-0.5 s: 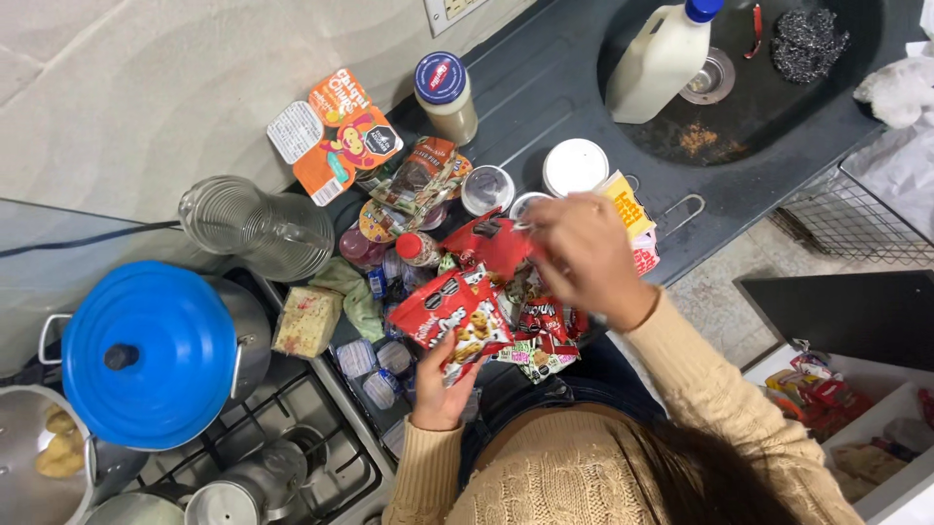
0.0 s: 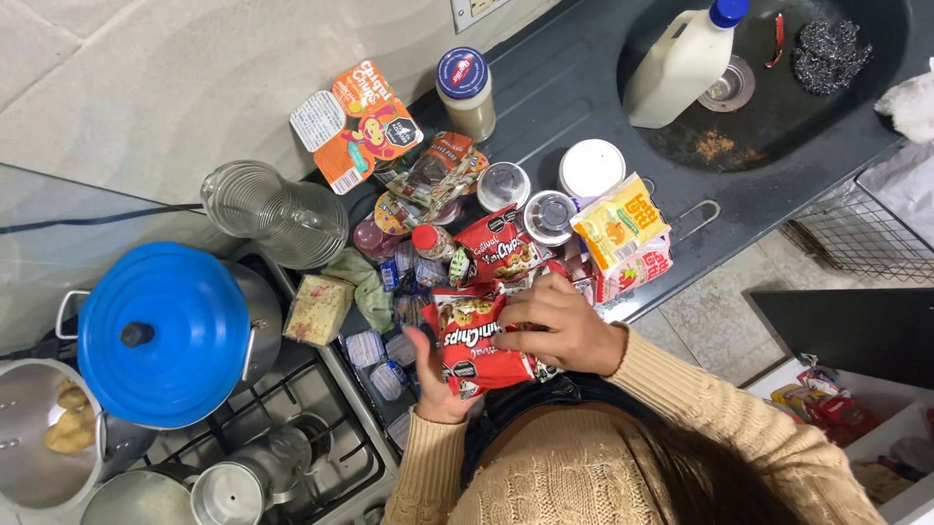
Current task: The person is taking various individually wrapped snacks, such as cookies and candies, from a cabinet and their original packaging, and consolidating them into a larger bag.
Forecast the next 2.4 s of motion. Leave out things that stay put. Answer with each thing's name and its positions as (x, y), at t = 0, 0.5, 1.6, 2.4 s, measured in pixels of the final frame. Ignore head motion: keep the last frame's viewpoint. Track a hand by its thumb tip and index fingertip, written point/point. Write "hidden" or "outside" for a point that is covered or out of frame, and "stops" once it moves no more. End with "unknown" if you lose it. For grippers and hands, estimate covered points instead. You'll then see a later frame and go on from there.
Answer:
red MiniChips cookie packet: (498, 245) (498, 245) (467, 264) (422, 342)
left hand: (407, 321)/(485, 297) (468, 339)/(481, 314) (448, 345)/(455, 319) (417, 344)/(439, 323)
right hand: (515, 345)/(493, 343) (460, 411)/(437, 324) (471, 302)/(488, 230) (541, 294)/(592, 323)

